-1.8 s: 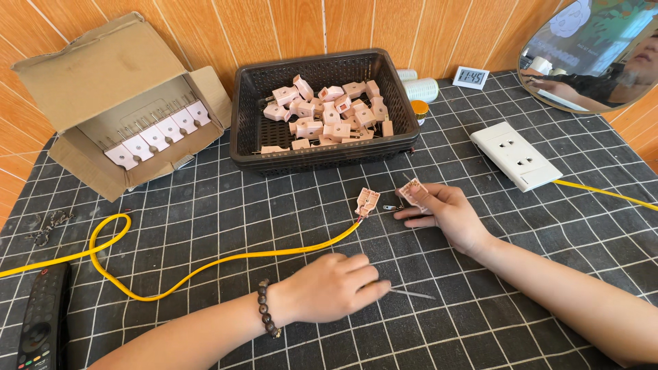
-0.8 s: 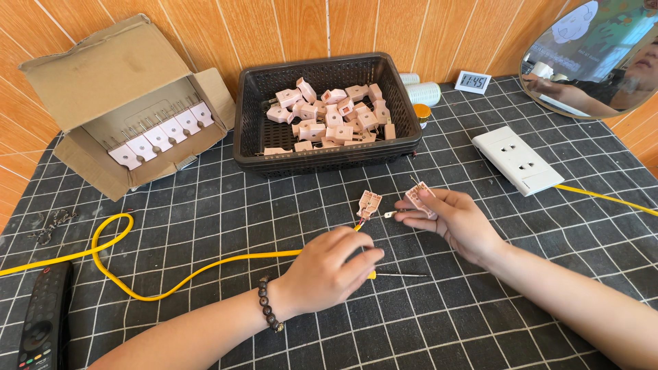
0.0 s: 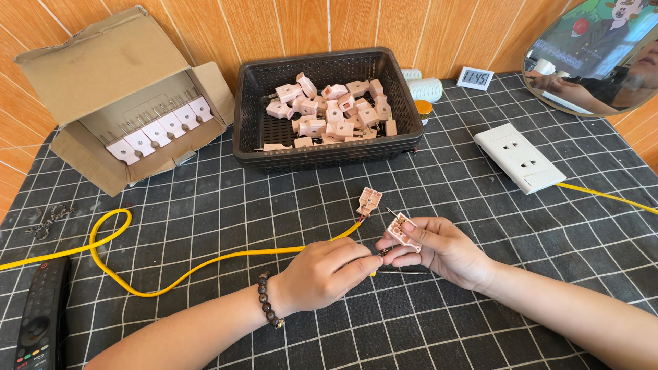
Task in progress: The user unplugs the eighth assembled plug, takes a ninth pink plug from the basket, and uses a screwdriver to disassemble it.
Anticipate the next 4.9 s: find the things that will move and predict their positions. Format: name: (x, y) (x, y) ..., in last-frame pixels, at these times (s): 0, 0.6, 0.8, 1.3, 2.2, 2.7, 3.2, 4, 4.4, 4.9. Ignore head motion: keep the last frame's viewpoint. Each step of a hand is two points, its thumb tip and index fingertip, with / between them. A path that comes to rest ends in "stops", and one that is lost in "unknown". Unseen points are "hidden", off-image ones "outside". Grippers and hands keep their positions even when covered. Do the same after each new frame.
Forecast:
pink plug body with prongs: (403, 230) (393, 234) (390, 239) (391, 245) (407, 223) (415, 216) (418, 211) (413, 218) (409, 222) (407, 221)
yellow-handled screwdriver: (374, 272) (374, 272) (374, 272) (374, 272) (374, 272) (374, 265) (358, 226) (365, 239) stops
small metal plug prong: (381, 253) (376, 239) (377, 241) hidden hidden hidden hidden hidden hidden hidden
left hand: (371, 266)/(377, 261) (365, 240)/(372, 237) (366, 240)/(373, 237) (365, 245)/(376, 248) (377, 264)/(361, 267) (357, 278)/(371, 261) (354, 236)/(365, 221) (366, 253)/(362, 240) (360, 252)/(357, 254) (352, 247)/(361, 250)
right hand: (405, 227)/(385, 237) (393, 229)/(386, 251) (391, 234)/(385, 257) (390, 237)/(386, 262) (399, 229)/(394, 230) (407, 215)/(402, 216) (409, 211)/(405, 215) (403, 222)/(411, 228) (399, 226)/(406, 230) (399, 225)/(404, 231)

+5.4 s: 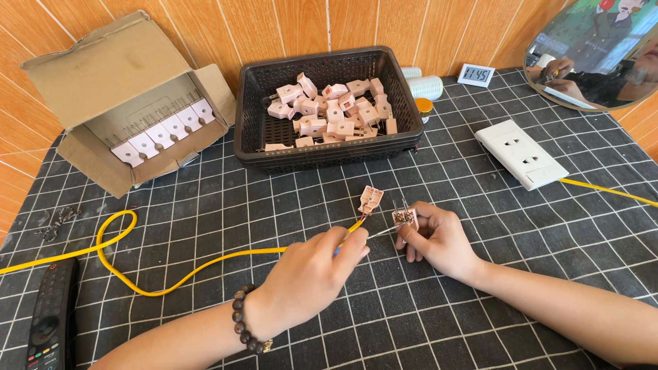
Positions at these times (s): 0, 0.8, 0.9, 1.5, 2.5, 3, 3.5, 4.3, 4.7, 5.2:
pink plug body with prongs: (405, 220) (408, 219) (407, 221) (408, 217) (408, 211) (408, 211) (408, 214) (406, 215) (404, 221) (403, 244)
pink plug cover half: (370, 199) (370, 199) (370, 199) (370, 199) (370, 199) (370, 199) (366, 207) (361, 229) (365, 234) (377, 246)
yellow-handled screwdriver: (356, 241) (356, 233) (356, 234) (331, 198) (308, 207) stops
left hand: (363, 254)/(360, 238) (359, 243)/(352, 233) (360, 245)/(350, 237) (332, 203)/(336, 195) (341, 238)/(333, 233) (359, 234)/(359, 216) (369, 254)/(370, 227) (357, 234)/(357, 231) (358, 233)/(360, 233) (372, 238)/(378, 235)
right hand: (399, 226)/(402, 231) (400, 225)/(403, 228) (399, 226)/(405, 232) (399, 217)/(402, 224) (400, 212)/(397, 216) (401, 206)/(396, 215) (400, 207)/(395, 220) (400, 210)/(393, 219) (396, 220)/(388, 223) (398, 241)/(389, 252)

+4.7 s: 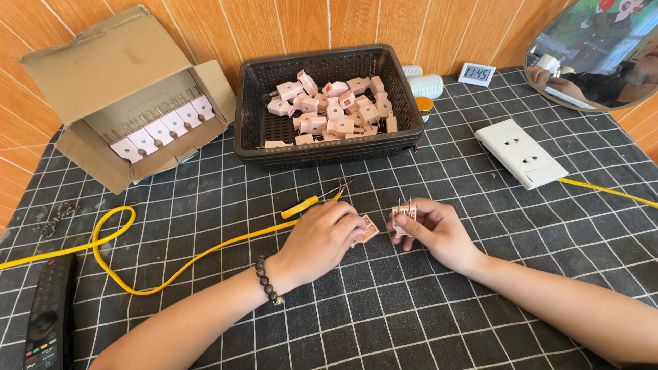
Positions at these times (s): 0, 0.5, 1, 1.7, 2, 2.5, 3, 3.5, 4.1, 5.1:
pink plug body with prongs: (404, 218) (403, 241) (400, 239) (396, 237) (398, 234) (398, 219) (389, 231) (387, 237) (387, 240) (459, 154)
pink plug cover half: (365, 230) (378, 242) (377, 237) (374, 238) (375, 236) (381, 236) (381, 237) (383, 238) (385, 241) hidden
left hand: (358, 230)/(360, 230) (372, 235)/(378, 232) (366, 233)/(373, 222) (377, 253)/(374, 219) (376, 251)/(373, 218) (383, 256)/(379, 217) (382, 254)/(384, 218) (383, 256)/(386, 220) (385, 259)/(388, 222) (294, 211)/(302, 198)
right hand: (396, 217)/(388, 220) (398, 237)/(388, 248) (393, 234)/(381, 237) (387, 232)/(380, 242) (391, 229)/(380, 233) (401, 211)/(387, 222) (405, 215)/(374, 234) (382, 248)/(370, 238) (386, 248)/(380, 245) (456, 149)/(448, 159)

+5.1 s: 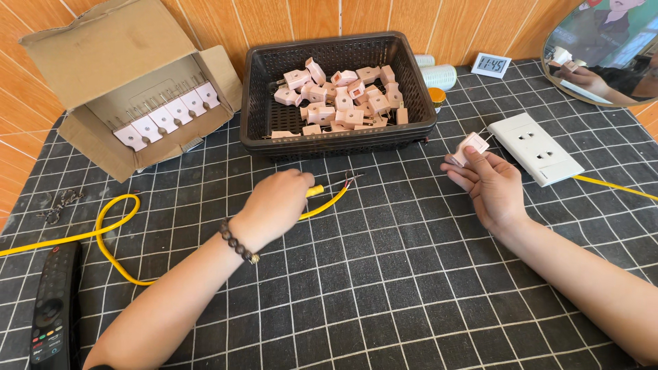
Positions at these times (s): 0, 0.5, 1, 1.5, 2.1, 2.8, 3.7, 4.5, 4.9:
pink plug body with prongs: (470, 148) (447, 166) (416, 198) (416, 198) (411, 201) stops
yellow-handled screwdriver: (317, 190) (349, 206) (368, 219) (373, 229) (379, 239) (373, 234) (364, 239) (371, 237) (371, 232)
left hand: (299, 205)/(307, 191) (337, 215)/(354, 198) (366, 232)/(371, 217) (369, 237)/(373, 228) (388, 258)/(374, 241) (358, 238)/(378, 236) (385, 254)/(384, 217) (368, 246)/(392, 223) (374, 245)/(391, 224)
right hand: (467, 143)/(458, 154) (444, 177)/(434, 169) (406, 214)/(406, 205) (405, 210)/(408, 205) (406, 217)/(406, 206) (401, 220)/(404, 212) stops

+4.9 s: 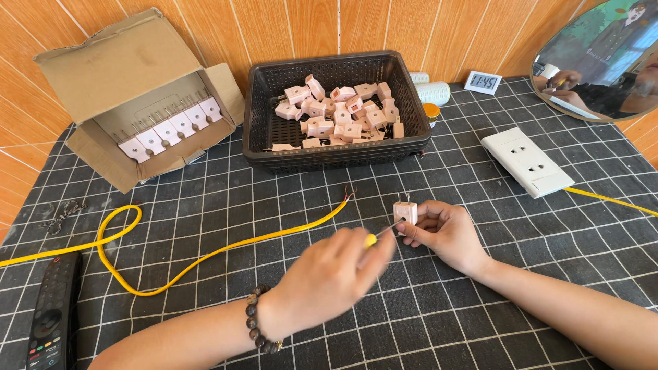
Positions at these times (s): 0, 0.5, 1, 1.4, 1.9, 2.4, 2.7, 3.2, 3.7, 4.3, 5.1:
pink plug body with prongs: (405, 214) (405, 215) (423, 199) (428, 201) (433, 214) (433, 197) (436, 195) (434, 200) (445, 204) (427, 213) (406, 230)
yellow-handled screwdriver: (370, 241) (362, 246) (368, 225) (380, 232) (380, 244) (371, 237) (380, 242) (380, 241) (383, 252) (377, 244) (364, 248)
left hand: (374, 254)/(390, 233) (383, 260)/(381, 227) (371, 229)/(374, 210) (370, 251)/(382, 230) (377, 261)/(389, 238) (374, 256)/(378, 228) (379, 258)/(390, 232) (378, 253)/(383, 234) (386, 258)/(405, 258) (355, 261)/(379, 235) (387, 258)/(382, 220)
right hand: (400, 231)/(403, 223) (401, 230)/(403, 223) (415, 213)/(423, 204) (423, 217)/(429, 211) (427, 230)/(441, 224) (427, 214)/(422, 191) (431, 217)/(427, 196) (427, 221)/(427, 200) (435, 217)/(443, 204) (423, 230)/(429, 219) (405, 251)/(403, 226)

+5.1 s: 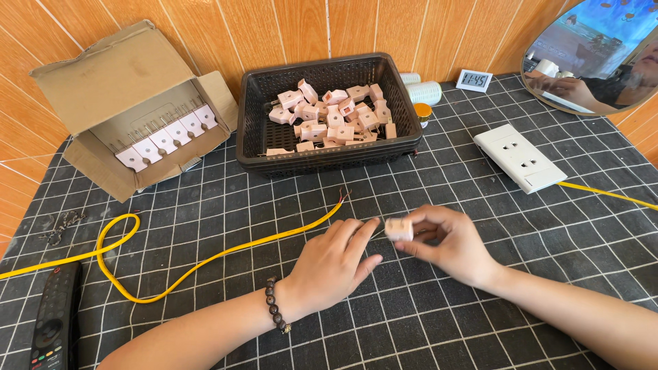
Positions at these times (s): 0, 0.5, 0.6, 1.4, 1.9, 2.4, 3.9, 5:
pink plug body with prongs: (399, 229) (367, 224) (321, 181) (52, 89) (192, 99) (185, 93) stops
pink plug: (290, 99) (290, 99) (290, 99) (290, 99) (290, 99) (290, 99) (291, 94) (365, 172)
left hand: (381, 258)/(375, 220) (362, 242)/(359, 220) (313, 195)/(306, 178) (60, 101)/(46, 90) (198, 106)/(188, 90) (182, 110)/(182, 94) (280, 111)/(285, 111) (367, 175)/(362, 156)
right hand: (399, 250)/(397, 225) (392, 271)/(387, 246) (391, 272)/(386, 253) (390, 273)/(383, 265) (390, 272)/(382, 265) (387, 268)/(380, 264) (388, 268)/(381, 264) (410, 226)/(384, 222)

